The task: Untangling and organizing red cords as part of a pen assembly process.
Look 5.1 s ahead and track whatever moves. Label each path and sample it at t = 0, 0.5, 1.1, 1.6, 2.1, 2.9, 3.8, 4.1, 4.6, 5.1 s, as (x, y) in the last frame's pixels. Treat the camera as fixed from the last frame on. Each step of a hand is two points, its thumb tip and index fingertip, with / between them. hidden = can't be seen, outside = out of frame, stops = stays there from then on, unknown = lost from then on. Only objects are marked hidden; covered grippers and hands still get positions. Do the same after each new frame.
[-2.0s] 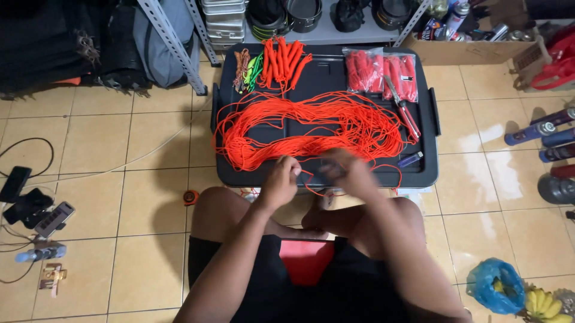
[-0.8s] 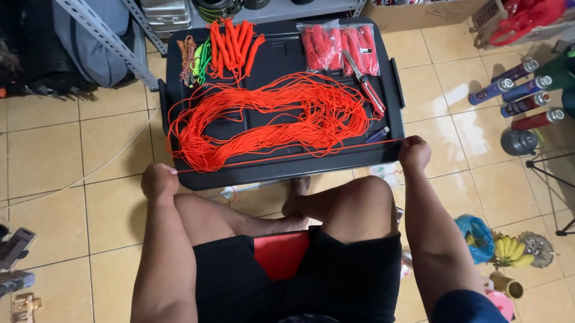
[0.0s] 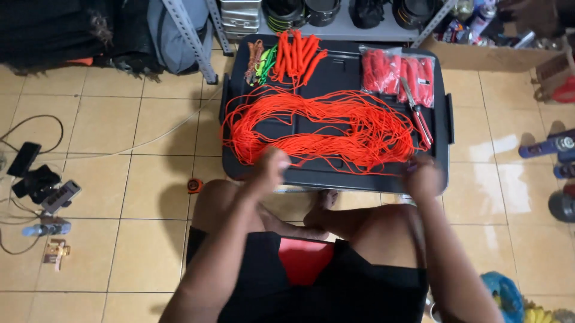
length of red cord: (346, 171) (313, 172) (334, 171) (334, 169) (309, 171) (338, 168) (353, 177) (328, 181) (347, 174) (354, 196)
left hand: (280, 161)/(282, 152) (312, 174)/(313, 172) (230, 159)/(232, 159) (221, 158)/(222, 158) (300, 164)/(300, 164) (228, 158)/(231, 159) (297, 166)/(301, 159) (317, 181)/(318, 177) (324, 181)/(323, 172) (291, 170)/(287, 149)
right hand: (401, 177)/(407, 163) (317, 181)/(313, 175) (446, 179)/(448, 179) (451, 180)/(452, 181) (318, 176)/(313, 160) (450, 178)/(450, 180) (392, 192)/(399, 188) (320, 191)/(314, 178) (363, 171)/(357, 168) (398, 155)/(394, 159)

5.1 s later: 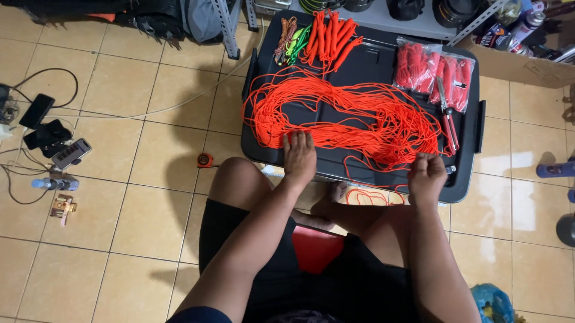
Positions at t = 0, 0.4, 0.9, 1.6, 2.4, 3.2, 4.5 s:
length of red cord: (370, 190) (380, 185) (387, 190) (441, 160) (444, 165) (436, 163) (358, 191)
left hand: (309, 156)/(308, 133) (310, 153)/(309, 141) (311, 149)/(316, 134) (291, 128)/(299, 127) (286, 121)/(284, 121) (265, 115)/(270, 115) (273, 140)/(269, 139)
right hand: (423, 155)/(418, 158) (443, 156)/(438, 159) (458, 161)/(453, 168) (482, 172)/(475, 175) (477, 181)/(473, 186) (473, 179)/(476, 184) (423, 130)/(423, 126)

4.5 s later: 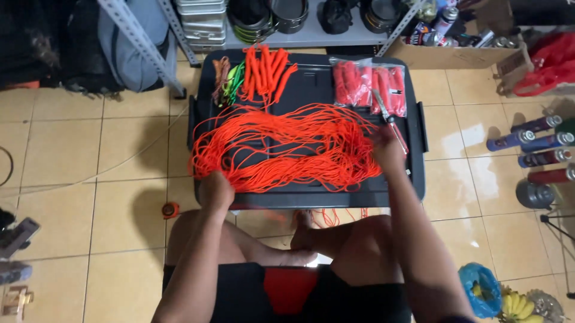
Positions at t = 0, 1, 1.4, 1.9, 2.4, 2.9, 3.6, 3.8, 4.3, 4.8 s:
length of red cord: (325, 216) (256, 222) (262, 215) (249, 166) (307, 212) (320, 219) (284, 197) (294, 202) (273, 203) (300, 189)
red-handled scissors: (391, 124) (273, 202) (265, 185) (267, 173) (278, 172) (375, 170) (380, 154) stops
left hand: (229, 184)/(225, 183) (225, 167)/(226, 157) (244, 166)/(241, 158) (249, 159)/(254, 167) (254, 160)/(257, 165) (230, 159)/(233, 157) (284, 194)/(287, 194) (290, 201)/(291, 202) (249, 175)/(258, 185) (278, 181)/(277, 187)
right hand: (371, 146)/(370, 142) (271, 204)/(266, 199) (254, 177)/(242, 160) (257, 163)/(250, 150) (271, 170)/(278, 146) (373, 147)/(386, 147) (280, 201)/(278, 192) (299, 198)/(299, 196) (283, 202)/(283, 206) (317, 186)/(318, 190)

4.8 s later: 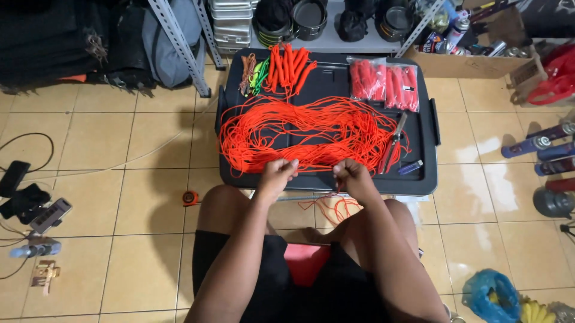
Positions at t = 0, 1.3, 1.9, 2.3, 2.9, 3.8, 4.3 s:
length of red cord: (318, 169) (299, 161) (290, 173) (303, 168) (310, 187) (319, 165) (317, 162)
left hand: (298, 160)/(297, 167) (277, 142)/(285, 154) (249, 141)/(260, 151) (274, 146)/(275, 160) (310, 161)/(319, 162) (295, 159)/(295, 156) (290, 154)/(291, 152)
right hand: (334, 167)/(335, 171) (311, 167)/(310, 170) (304, 181)/(303, 178) (326, 173)/(325, 174) (310, 185)/(316, 183) (346, 162)/(347, 167) (346, 161)/(346, 167)

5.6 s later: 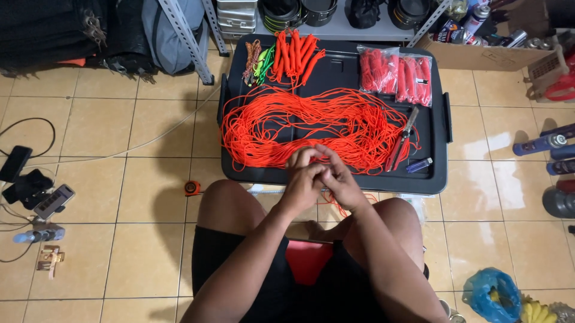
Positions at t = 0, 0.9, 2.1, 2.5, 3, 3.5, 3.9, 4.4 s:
length of red cord: (322, 161) (313, 158) (333, 163) (326, 159) (322, 162) (319, 182) (310, 166) (319, 180)
left hand: (330, 175)/(325, 174) (287, 149)/(284, 154) (313, 165)/(317, 164) (300, 156)/(301, 153) (298, 155)/(299, 152) (315, 169)/(319, 167) (291, 159)/(292, 157) (320, 164)/(323, 158)
right hand: (325, 171)/(319, 147) (342, 159)/(343, 155) (351, 160)/(349, 157) (354, 158)/(352, 156) (350, 165)/(347, 162) (313, 171)/(306, 163) (331, 171)/(329, 171) (310, 184)/(310, 188)

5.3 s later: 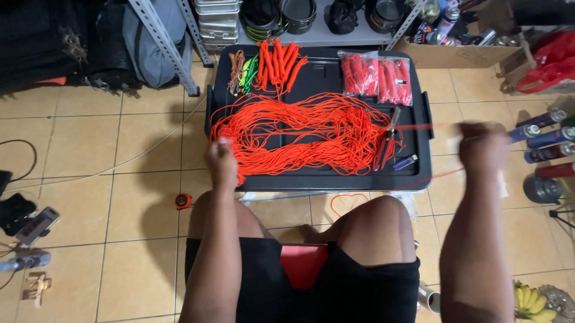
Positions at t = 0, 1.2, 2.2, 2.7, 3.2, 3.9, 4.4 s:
length of red cord: (232, 153) (313, 163) (316, 166) (320, 164) (285, 165) (314, 170) (304, 185)
left hand: (222, 142)/(233, 142) (309, 161)/(313, 169) (315, 173)/(313, 177) (309, 170)/(311, 181) (280, 149)/(290, 160) (300, 174)/(305, 182) (302, 184)/(300, 190)
right hand: (468, 142)/(454, 133) (317, 161)/(320, 147) (318, 160)/(317, 158) (331, 154)/(332, 150) (290, 181)/(287, 188) (331, 169)/(329, 168) (294, 196)/(286, 172)

